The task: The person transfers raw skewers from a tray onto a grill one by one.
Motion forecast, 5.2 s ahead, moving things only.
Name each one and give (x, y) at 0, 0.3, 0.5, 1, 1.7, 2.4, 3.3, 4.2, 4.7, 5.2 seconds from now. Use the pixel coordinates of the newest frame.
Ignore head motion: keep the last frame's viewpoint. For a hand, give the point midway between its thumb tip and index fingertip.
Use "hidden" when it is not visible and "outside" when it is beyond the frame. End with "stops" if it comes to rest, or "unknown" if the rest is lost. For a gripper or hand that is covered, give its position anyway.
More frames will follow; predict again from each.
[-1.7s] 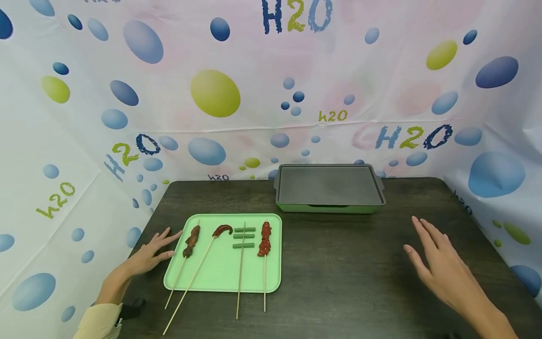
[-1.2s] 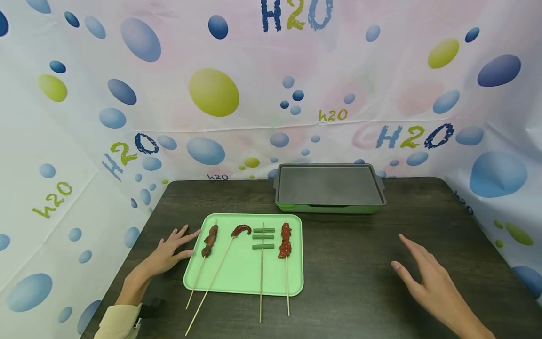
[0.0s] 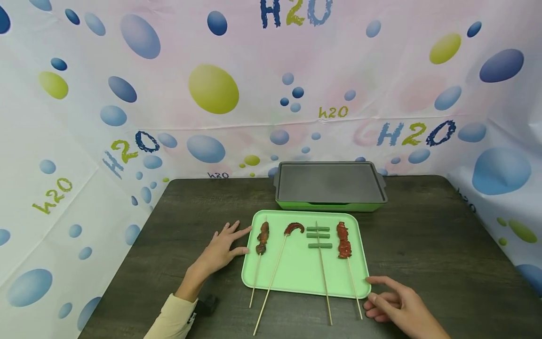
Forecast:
light green plastic tray: (306, 252) (317, 253) (325, 253) (333, 251) stops
red meat skewer: (349, 265) (349, 265) (349, 265) (379, 263) (377, 255) (337, 239) (300, 200) (296, 194) stops
left hand: (249, 240) (259, 240) (266, 240) (273, 239) stops
right hand: (368, 290) (369, 292) (374, 294) (383, 293) (384, 285) (342, 264) (302, 218) (301, 211) (329, 231) (363, 273)

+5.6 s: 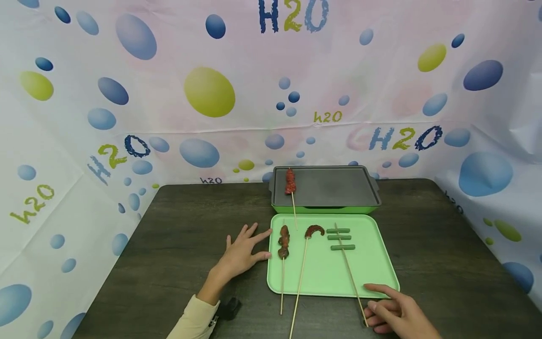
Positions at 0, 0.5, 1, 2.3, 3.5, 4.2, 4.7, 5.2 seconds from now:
green vegetable skewer: (349, 269) (348, 269) (352, 261) (327, 201) (321, 197) stops
right hand: (366, 295) (355, 302) (361, 295) (333, 226) (335, 221) (312, 255) (304, 258) (303, 253)

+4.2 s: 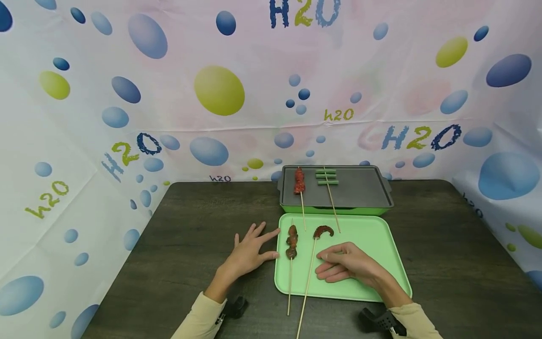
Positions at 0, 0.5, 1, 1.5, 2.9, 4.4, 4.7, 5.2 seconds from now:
curled octopus tentacle skewer: (309, 276) (306, 277) (310, 271) (317, 270) (376, 209) (362, 209) (361, 209) (356, 207)
right hand: (320, 256) (312, 259) (311, 254) (312, 248) (369, 203) (362, 210) (360, 209) (354, 208)

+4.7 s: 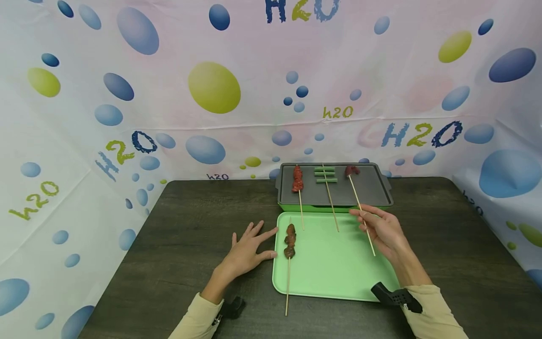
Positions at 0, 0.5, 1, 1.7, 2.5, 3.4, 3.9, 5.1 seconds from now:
brown meat skewer: (289, 263) (289, 263) (289, 263) (289, 263) (291, 262) (295, 246) (316, 220) (372, 196)
right hand: (359, 208) (353, 207) (362, 210) (307, 255) (291, 271) (294, 258) (322, 235) (376, 204)

